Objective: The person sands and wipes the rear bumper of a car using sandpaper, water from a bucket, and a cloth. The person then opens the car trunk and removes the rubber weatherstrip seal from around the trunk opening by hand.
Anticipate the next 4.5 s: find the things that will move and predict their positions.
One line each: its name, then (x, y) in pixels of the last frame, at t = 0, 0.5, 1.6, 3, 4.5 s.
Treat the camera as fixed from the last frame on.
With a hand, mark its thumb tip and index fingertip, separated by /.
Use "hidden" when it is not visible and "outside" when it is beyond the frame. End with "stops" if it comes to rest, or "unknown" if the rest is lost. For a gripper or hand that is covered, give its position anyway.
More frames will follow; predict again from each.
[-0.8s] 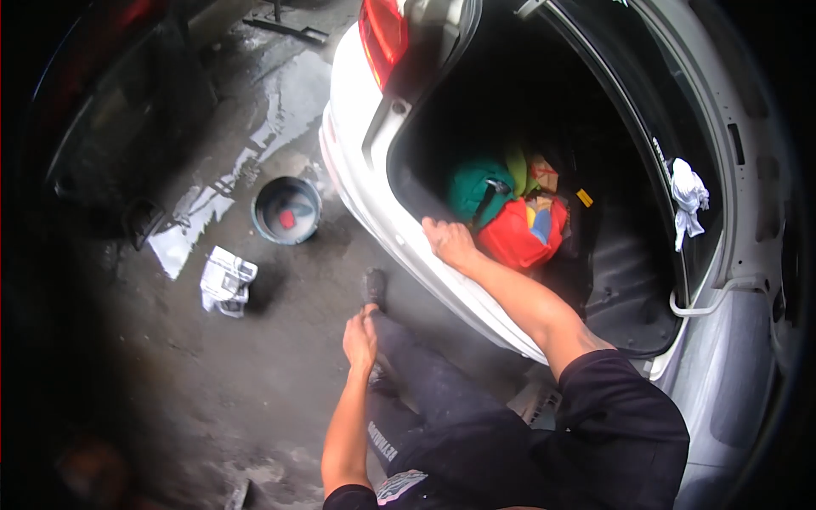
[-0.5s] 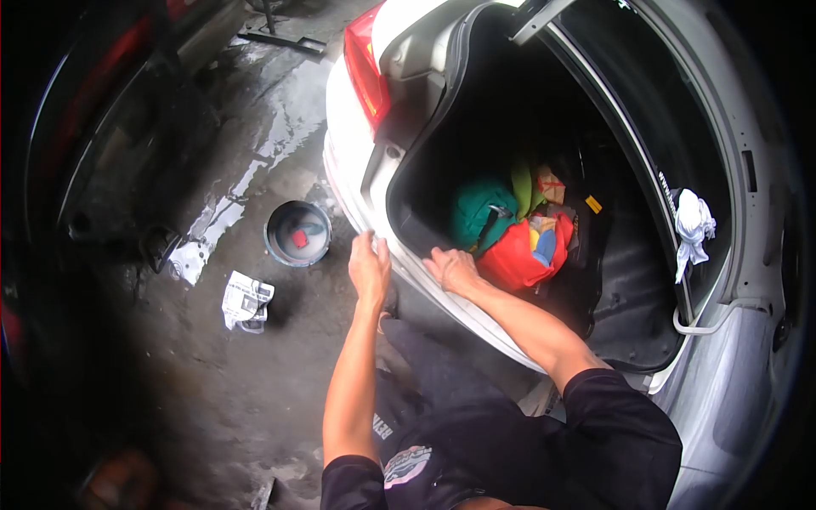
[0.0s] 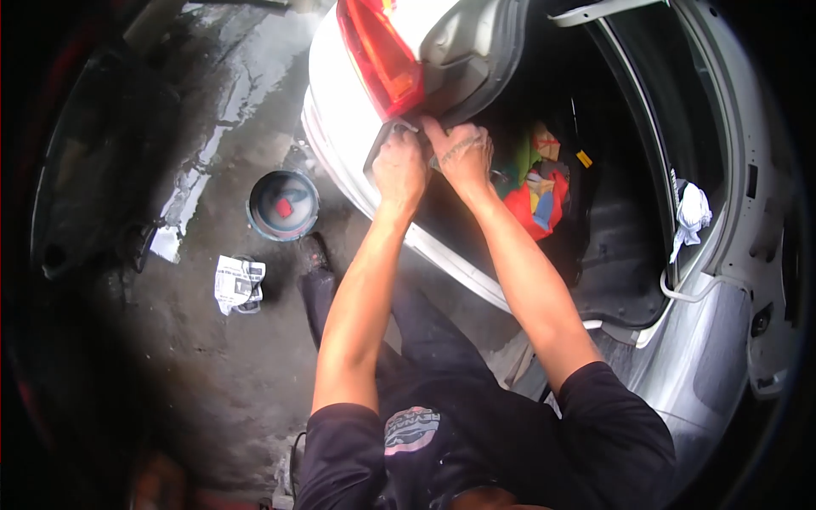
black rubber weatherstrip seal: (423, 143) (436, 143) (422, 145) (360, 201) (419, 294)
yellow plastic pry tool: hidden hidden hidden (411, 288) (446, 362)
left hand: (419, 143)/(408, 138) (413, 145)/(409, 140) (407, 154)/(407, 141) (402, 208)/(395, 205) (483, 307)/(474, 301)
right hand: (427, 120)/(445, 132) (429, 121)/(442, 145) (427, 139)/(438, 153) (431, 250)/(420, 251) (470, 327)/(458, 327)

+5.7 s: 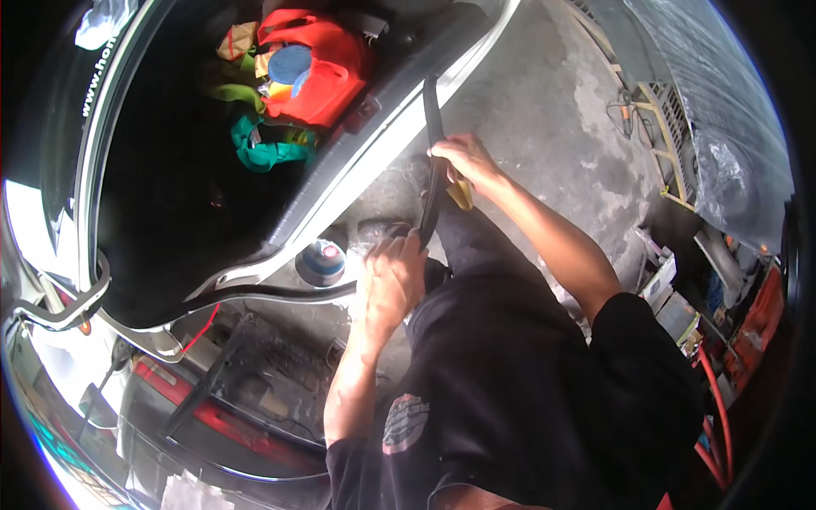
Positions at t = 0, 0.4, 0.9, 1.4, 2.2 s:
black rubber weatherstrip seal: (427, 227) (422, 223) (468, 218) (481, 203) (597, 349)
yellow plastic pry tool: (459, 191) (443, 134) (516, 140) (558, 120) hidden
left hand: (422, 248)/(416, 238) (419, 253)/(412, 236) (435, 278)/(434, 254) (429, 264)/(433, 240) (323, 275)/(334, 227)
right hand: (429, 146)/(430, 152) (423, 89)/(426, 99) (494, 87)/(490, 93) (536, 72)/(538, 79) (734, 259)/(731, 268)

